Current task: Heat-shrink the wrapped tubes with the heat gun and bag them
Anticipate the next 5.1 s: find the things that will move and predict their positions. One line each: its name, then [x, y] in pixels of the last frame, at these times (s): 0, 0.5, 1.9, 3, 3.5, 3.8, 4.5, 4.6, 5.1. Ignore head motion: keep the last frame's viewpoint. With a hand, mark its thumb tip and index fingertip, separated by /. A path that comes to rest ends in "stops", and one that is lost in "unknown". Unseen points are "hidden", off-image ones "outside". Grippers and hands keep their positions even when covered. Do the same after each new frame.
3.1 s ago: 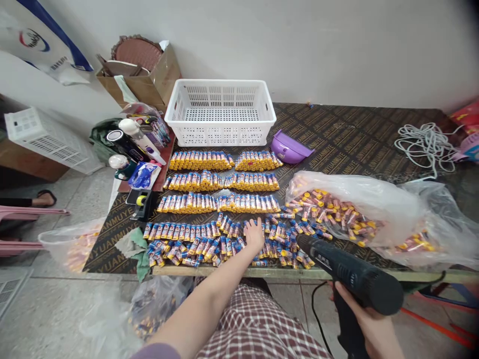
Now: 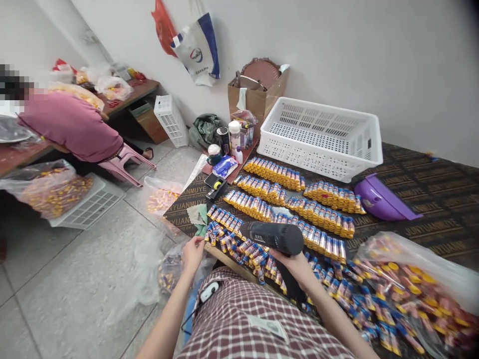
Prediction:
black heat gun: [275, 238] [276, 234] [387, 323] [292, 252] [264, 230] [241, 216] [315, 253] [318, 254] [306, 242]
left hand: [203, 241]/[204, 240] [221, 235]/[224, 233] [287, 264]/[292, 251] [208, 241]/[208, 237] [197, 238]/[197, 234] [194, 227]/[200, 224] [243, 226]/[236, 219] [249, 232]/[242, 223] [261, 249]/[267, 248]
right hand: [272, 250]/[271, 246] [270, 247]/[271, 237] [364, 327]/[362, 325] [286, 267]/[287, 261] [258, 243]/[260, 237] [238, 227]/[240, 222] [306, 263]/[309, 258] [307, 264]/[311, 259] [295, 251]/[299, 243]

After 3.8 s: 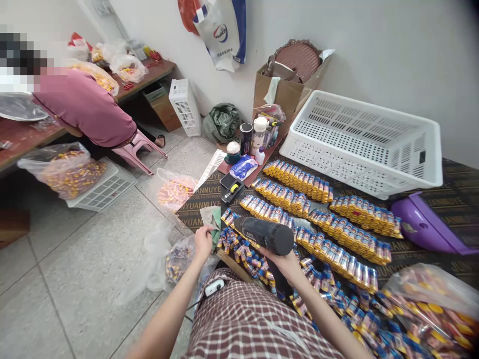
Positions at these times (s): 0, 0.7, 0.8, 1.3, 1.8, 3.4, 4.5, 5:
black heat gun: [267, 235] [357, 295] [360, 298] [347, 281] [307, 266] [316, 279] outside outside
left hand: [209, 234]/[214, 230] [261, 238]/[252, 228] [267, 246]/[259, 233] [284, 272]/[290, 271] [217, 248]/[219, 247] [229, 245]/[224, 232] [254, 273]/[252, 271] unknown
right hand: [264, 250]/[265, 242] [347, 307]/[346, 297] [348, 309]/[348, 298] [334, 292]/[335, 277] [303, 283]/[302, 270] [309, 298]/[310, 292] outside outside

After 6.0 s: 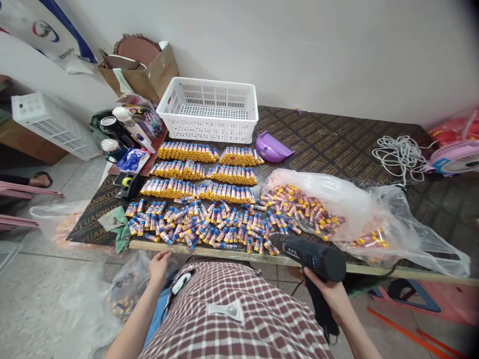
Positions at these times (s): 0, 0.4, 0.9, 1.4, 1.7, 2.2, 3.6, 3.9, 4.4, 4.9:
black heat gun: [313, 258] [263, 242] [182, 222] [149, 191] [139, 186] [132, 164] [226, 174] [259, 180] [286, 190] [279, 194]
left hand: [170, 253]/[170, 251] [160, 262]/[161, 260] [132, 271]/[134, 272] [128, 244]/[132, 240] [124, 216]/[127, 211] [124, 216]/[128, 212] [124, 241]/[128, 237] [135, 237]/[137, 234] [142, 239]/[144, 237] [148, 235]/[149, 232]
right hand: [305, 271]/[304, 272] [258, 257]/[263, 262] [179, 235]/[184, 229] [139, 204]/[150, 200] [131, 198]/[142, 199] [123, 175]/[137, 180] [221, 181]/[228, 187] [254, 187]/[257, 193] [281, 196]/[282, 201] [274, 200]/[275, 204]

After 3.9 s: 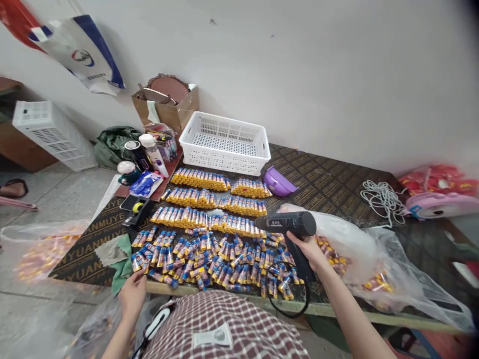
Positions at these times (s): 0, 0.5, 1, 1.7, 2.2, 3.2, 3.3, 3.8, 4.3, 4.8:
black heat gun: [290, 225] [312, 236] [306, 239] [275, 225] [340, 248] [323, 239] [320, 237] [312, 235] [293, 228] [272, 220]
left hand: [144, 276]/[145, 271] [153, 280]/[154, 276] [161, 275]/[161, 270] [176, 249]/[179, 246] [263, 235]/[267, 222] [248, 224]/[249, 221] [247, 222]/[246, 221] [257, 234]/[255, 237] [243, 232]/[240, 236] [215, 244]/[214, 254]
right hand: [288, 233]/[288, 238] [309, 241]/[308, 245] [303, 246]/[302, 248] [273, 234]/[274, 237] [335, 254]/[328, 257] [318, 246]/[314, 246] [316, 245]/[312, 245] [309, 243]/[306, 244] [291, 235]/[289, 239] [271, 228]/[270, 233]

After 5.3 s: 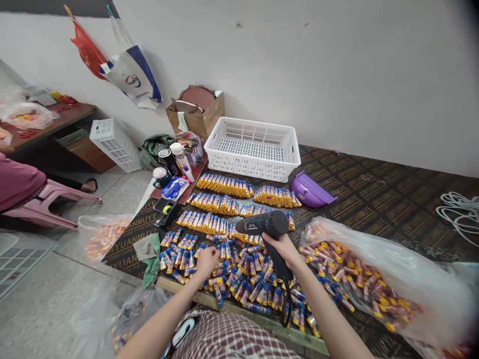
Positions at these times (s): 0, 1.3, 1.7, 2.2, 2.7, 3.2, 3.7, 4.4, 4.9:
black heat gun: [266, 226] [331, 255] [301, 241] [262, 228] [320, 256] [374, 287] [380, 287] [376, 276] [344, 263]
left hand: [218, 250]/[217, 259] [255, 262]/[257, 264] [220, 276]/[224, 275] [198, 270]/[201, 269] [224, 261]/[226, 264] [289, 242]/[292, 237] [279, 245]/[280, 242] [294, 255]/[293, 255] [262, 240]/[260, 237]
right hand: [265, 234]/[266, 238] [327, 263]/[324, 264] [297, 249]/[297, 253] [260, 237]/[262, 241] [314, 265]/[314, 267] [371, 295]/[361, 293] [377, 295]/[368, 292] [371, 285]/[362, 287] [339, 270]/[337, 276]

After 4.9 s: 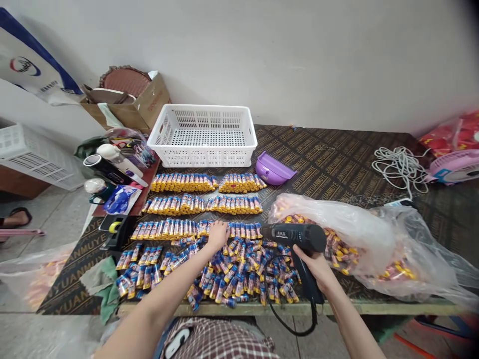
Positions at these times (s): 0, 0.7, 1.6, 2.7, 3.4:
black heat gun: [297, 237] [260, 230] [231, 228] [226, 226] [173, 220]
left hand: [228, 232]/[227, 230] [214, 240]/[210, 233] [180, 281]/[183, 277] [164, 295]/[168, 291] [144, 251]/[149, 247]
right hand: [293, 246]/[293, 251] [257, 241]/[259, 242] [228, 239]/[233, 239] [221, 238]/[226, 241] [165, 234]/[178, 234]

